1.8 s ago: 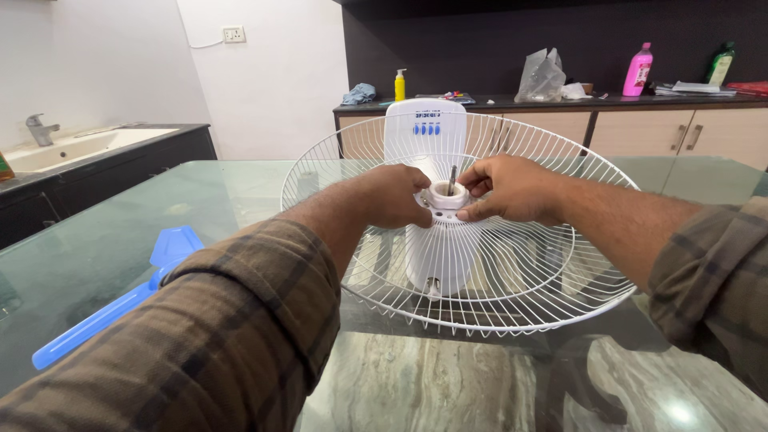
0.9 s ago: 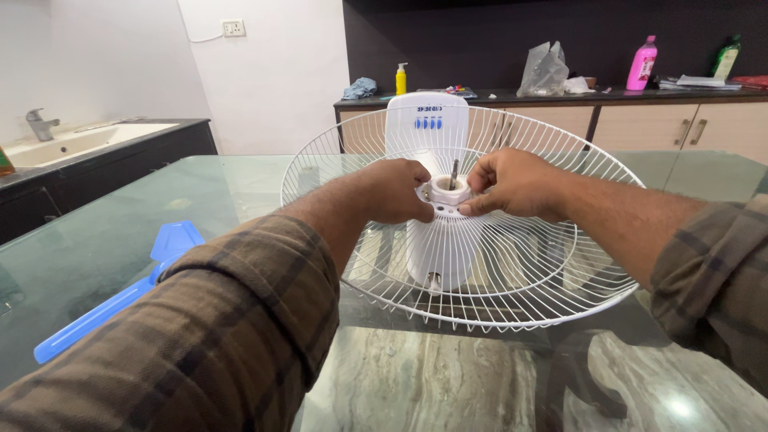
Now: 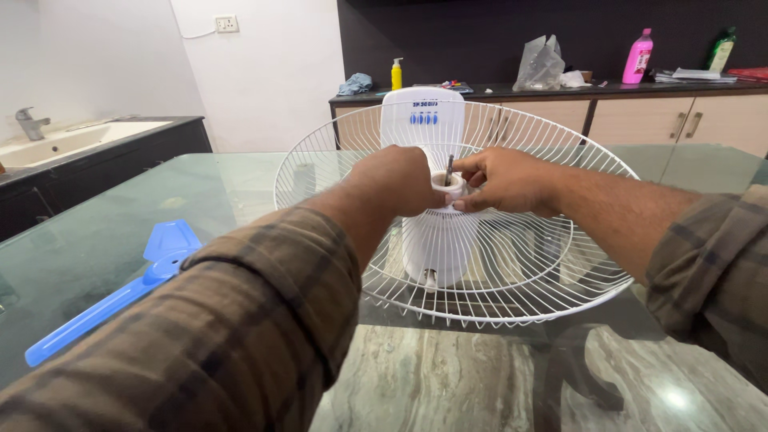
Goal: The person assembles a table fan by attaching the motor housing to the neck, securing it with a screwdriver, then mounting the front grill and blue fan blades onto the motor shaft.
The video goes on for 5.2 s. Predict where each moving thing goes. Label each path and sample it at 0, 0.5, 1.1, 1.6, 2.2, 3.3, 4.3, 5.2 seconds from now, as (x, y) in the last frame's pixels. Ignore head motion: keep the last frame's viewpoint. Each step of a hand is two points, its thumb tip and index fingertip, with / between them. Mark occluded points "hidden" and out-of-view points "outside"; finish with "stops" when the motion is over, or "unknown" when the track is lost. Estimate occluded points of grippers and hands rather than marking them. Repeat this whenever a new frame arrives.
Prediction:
left hand: (444, 207)/(410, 191) (427, 199)/(415, 177) (446, 204)/(413, 190) (448, 207)/(403, 191) (449, 198)/(425, 191) (456, 199)/(420, 192) (439, 203)/(412, 190) (468, 201)/(411, 197)
right hand: (454, 207)/(447, 176) (456, 211)/(455, 185) (459, 207)/(462, 182) (461, 204)/(463, 175) (460, 205)/(457, 180) (458, 206)/(456, 170) (461, 206)/(457, 187) (461, 203)/(454, 173)

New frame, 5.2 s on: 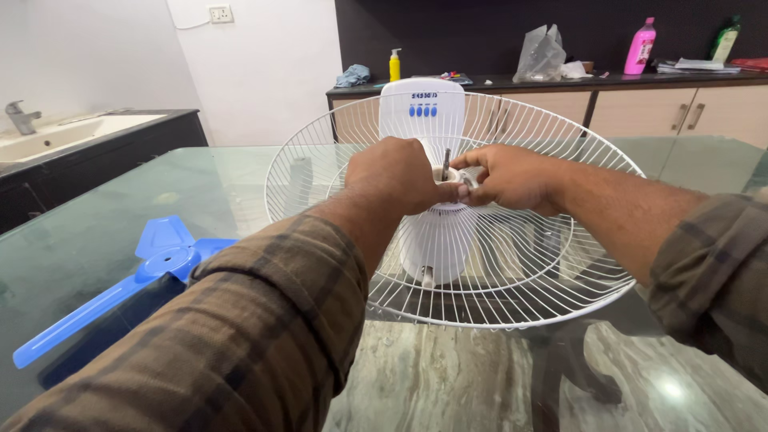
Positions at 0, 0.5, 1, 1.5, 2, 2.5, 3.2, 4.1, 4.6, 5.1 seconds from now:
white table fan body with wire grill: (445, 190) (441, 191) (444, 190) (434, 186) (438, 180) (442, 172) (425, 174) (424, 175) (409, 175) (415, 171)
green-handled screwdriver: hidden hidden hidden hidden (253, 291) (309, 269) (335, 340) hidden hidden (312, 359)
left hand: (465, 199)/(408, 195) (446, 194)/(425, 180) (427, 197)/(414, 174) (315, 124)/(281, 113) (304, 198)/(316, 223) (279, 137)/(312, 183) (323, 256)/(317, 238) (328, 274)/(297, 255) (298, 254)/(252, 237) (326, 282)/(269, 256)
right hand: (458, 200)/(451, 170) (457, 200)/(453, 177) (459, 200)/(454, 178) (563, 126)/(574, 112) (596, 160)/(577, 166) (585, 229)/(573, 231) (554, 239)/(564, 234) (553, 237)/(550, 222) (527, 249)/(536, 238) (547, 215)/(534, 218)

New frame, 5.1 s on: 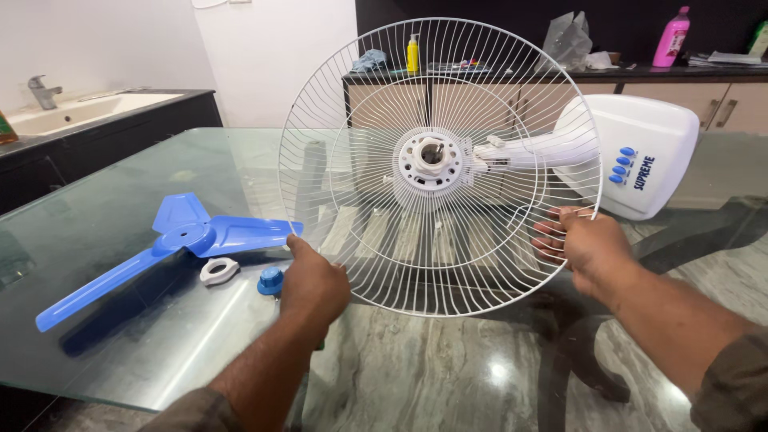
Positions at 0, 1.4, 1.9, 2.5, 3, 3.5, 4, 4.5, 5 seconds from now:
white table fan body with wire grill: (432, 161) (474, 156) (467, 162) stops
blue three-blade fan propeller: (184, 235) (184, 235) (184, 235) (184, 235) (163, 242) (180, 164) (411, 116) (489, 113) (488, 103)
green-handled screwdriver: (320, 343) (362, 319) (370, 266) stops
left hand: (336, 268)/(280, 239) (359, 247)/(316, 231) (368, 267)/(330, 244) (212, 277)/(195, 268) (170, 289)/(120, 289) (215, 233)/(154, 229) (397, 211)/(343, 172) (393, 188)/(392, 170) (375, 153)/(391, 141)
right hand: (564, 212)/(550, 215) (595, 219)/(656, 203) (478, 269)/(489, 235) (413, 321)/(410, 283) (411, 324)/(406, 280) (412, 302)/(421, 263) (555, 150)/(566, 142) (622, 150)/(615, 159) (614, 135)/(612, 126)

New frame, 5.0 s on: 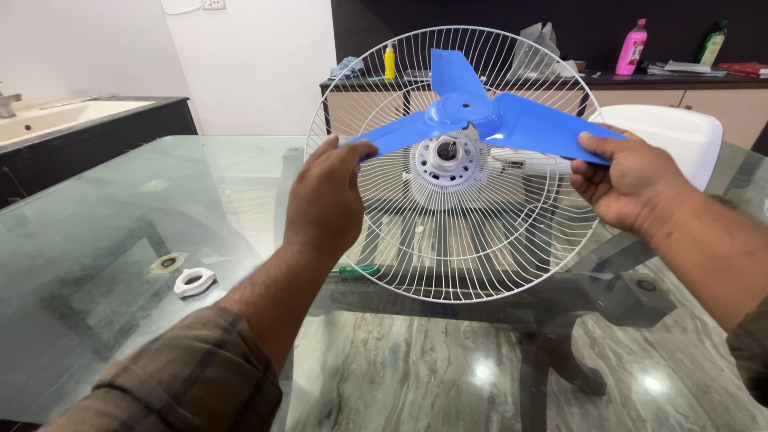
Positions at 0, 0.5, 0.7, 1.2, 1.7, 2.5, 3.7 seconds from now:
blue three-blade fan propeller: (463, 109) (458, 125) (457, 133) (453, 144) (450, 152) (442, 151) (442, 151)
left hand: (355, 160)/(370, 148) (350, 192)/(366, 177) (349, 204)/(366, 190) (341, 221)/(366, 203) (359, 245)/(365, 205) (334, 243)/(283, 218) (316, 260)/(276, 221)
right hand: (584, 137)/(582, 128) (572, 160)/(581, 151) (565, 173)/(586, 151) (533, 217)/(510, 167) (520, 232)/(504, 180) (748, 186)/outside (651, 203)/(643, 205)

